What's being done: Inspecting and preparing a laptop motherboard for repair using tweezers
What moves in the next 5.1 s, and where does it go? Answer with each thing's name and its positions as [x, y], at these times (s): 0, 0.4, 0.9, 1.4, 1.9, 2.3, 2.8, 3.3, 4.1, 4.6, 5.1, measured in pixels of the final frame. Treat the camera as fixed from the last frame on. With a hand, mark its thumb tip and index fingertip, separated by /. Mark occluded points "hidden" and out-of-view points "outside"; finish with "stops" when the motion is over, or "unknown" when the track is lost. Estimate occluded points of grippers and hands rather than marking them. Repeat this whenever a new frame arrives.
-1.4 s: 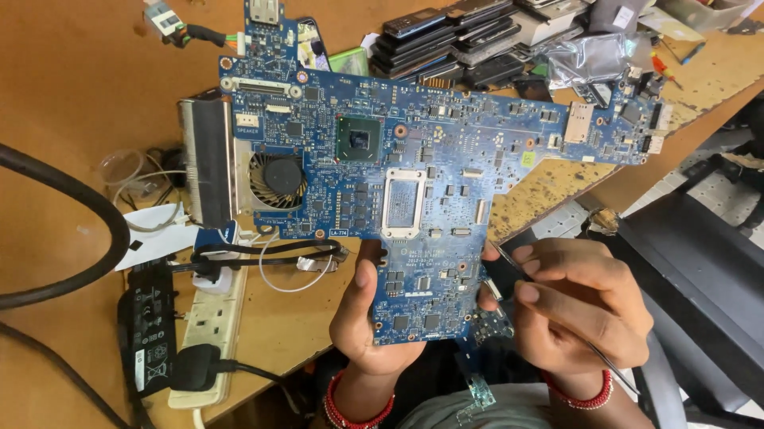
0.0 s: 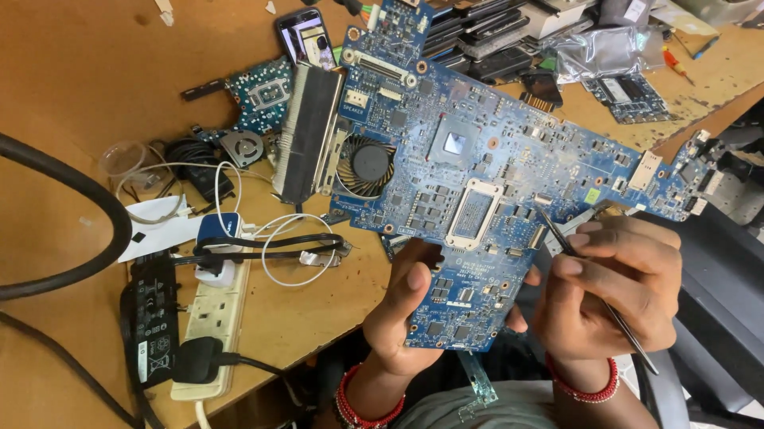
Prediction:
blue laptop motherboard with cooling fan: [481, 172] [463, 164] [450, 155] [447, 155] [451, 155] [509, 176] [505, 171] [513, 174] [527, 171] stops
black tweezers: [597, 291] [592, 286] [573, 292] [583, 307] [634, 284] [641, 252] [619, 235] [611, 241] [597, 239] [594, 235] [587, 234]
left hand: [423, 273]/[459, 235] [408, 263]/[454, 211] [395, 253]/[467, 206] [395, 247]/[469, 211] [398, 247]/[466, 208] [481, 269]/[510, 238] [480, 263]/[481, 270] [483, 274]/[515, 231] [503, 279]/[519, 228] [502, 277]/[518, 225] [497, 276]/[517, 235]
right hand: [571, 261]/[569, 266] [567, 262]/[567, 255] [547, 274]/[546, 269] [568, 286]/[566, 278] [631, 261]/[635, 247] [626, 222]/[627, 210] [601, 210]/[622, 153] [595, 220]/[597, 177] [584, 216]/[575, 187] [555, 210]/[570, 189] [548, 215]/[566, 187]

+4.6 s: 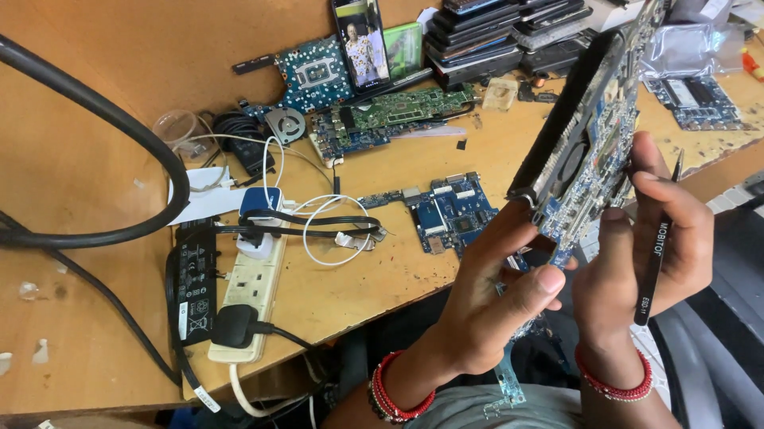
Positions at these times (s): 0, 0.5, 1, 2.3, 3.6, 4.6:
blue laptop motherboard with cooling fan: [596, 164] [593, 166] [587, 163] [577, 160] [605, 159] [607, 162]
black tweezers: [659, 238] [651, 236] [647, 235] [638, 233] [651, 232] [660, 237]
left hand: [559, 271]/[577, 220] [553, 269]/[574, 230] [551, 269]/[573, 207] [548, 276]/[574, 213] [569, 319]/[584, 222] [568, 295]/[594, 218]
right hand: [615, 208]/[638, 187] [607, 214]/[635, 184] [597, 210]/[629, 179] [592, 214]/[622, 175] [605, 215]/[647, 173] [613, 221]/[664, 177]

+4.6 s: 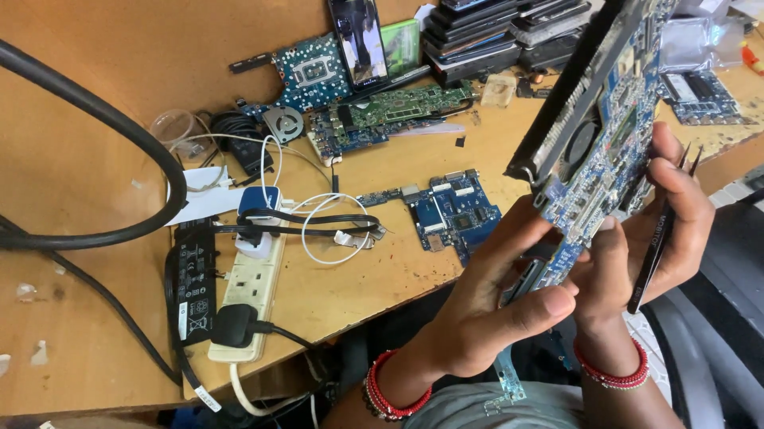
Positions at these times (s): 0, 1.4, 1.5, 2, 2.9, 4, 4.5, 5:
blue laptop motherboard with cooling fan: [605, 156] [602, 146] [602, 146] [602, 145] [598, 141] stops
black tweezers: [659, 231] [649, 226] [649, 226] [647, 225] stops
right hand: [612, 216]/[663, 171] [596, 206]/[643, 166] [596, 207]/[643, 166] [595, 207]/[641, 167] [597, 211]/[638, 168] [593, 208]/[633, 163] stops

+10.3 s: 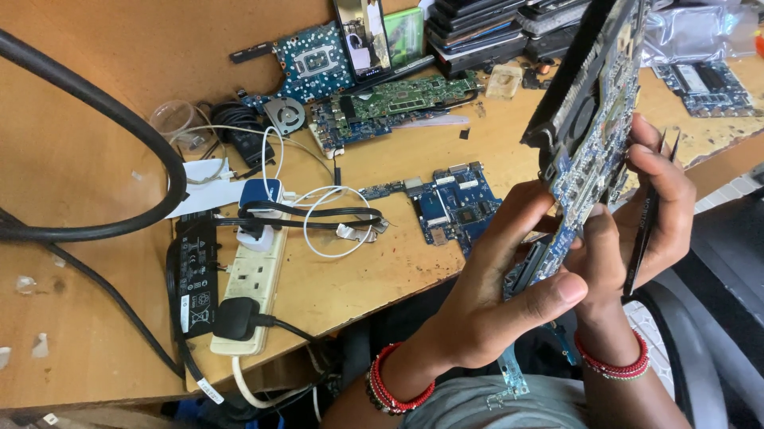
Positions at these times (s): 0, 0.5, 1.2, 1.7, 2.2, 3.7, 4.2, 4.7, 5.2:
blue laptop motherboard with cooling fan: [599, 130] [600, 130] [601, 131] [600, 130] [601, 129] [598, 130] [598, 133] [608, 146] [567, 155]
left hand: [575, 276]/[593, 203] [575, 278]/[594, 201] [576, 276]/[593, 203] [576, 277]/[595, 199] [577, 277]/[595, 203] [576, 276]/[592, 205] [576, 278]/[593, 218] [561, 254]/[595, 206] [534, 234]/[556, 228]
right hand: [597, 200]/[638, 156] [597, 199]/[640, 156] [599, 200]/[639, 155] [600, 200]/[639, 155] [599, 203]/[640, 156] [598, 202]/[637, 154] [603, 203]/[644, 155] [609, 200]/[655, 159] [602, 210]/[649, 155]

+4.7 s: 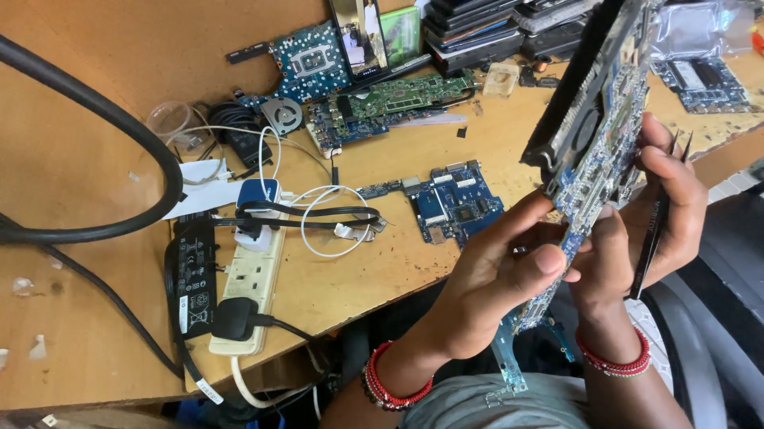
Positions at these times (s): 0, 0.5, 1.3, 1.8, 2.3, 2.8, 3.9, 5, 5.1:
blue laptop motherboard with cooling fan: [604, 143] [563, 152] [556, 148] [567, 155] [576, 155] [583, 152] stops
black tweezers: [658, 217] [653, 214] [655, 216] [644, 211] stops
left hand: [557, 252]/[591, 204] [531, 232]/[552, 226] [511, 222]/[510, 240] [522, 229]/[547, 244] [542, 240]/[564, 223] [556, 241]/[568, 238] [564, 246]/[580, 214] stops
right hand: [605, 198]/[651, 156] [599, 208]/[645, 152] [604, 205]/[646, 153] [594, 192]/[632, 149] [590, 190]/[629, 149] [591, 192]/[630, 151] [592, 193]/[627, 150] stops

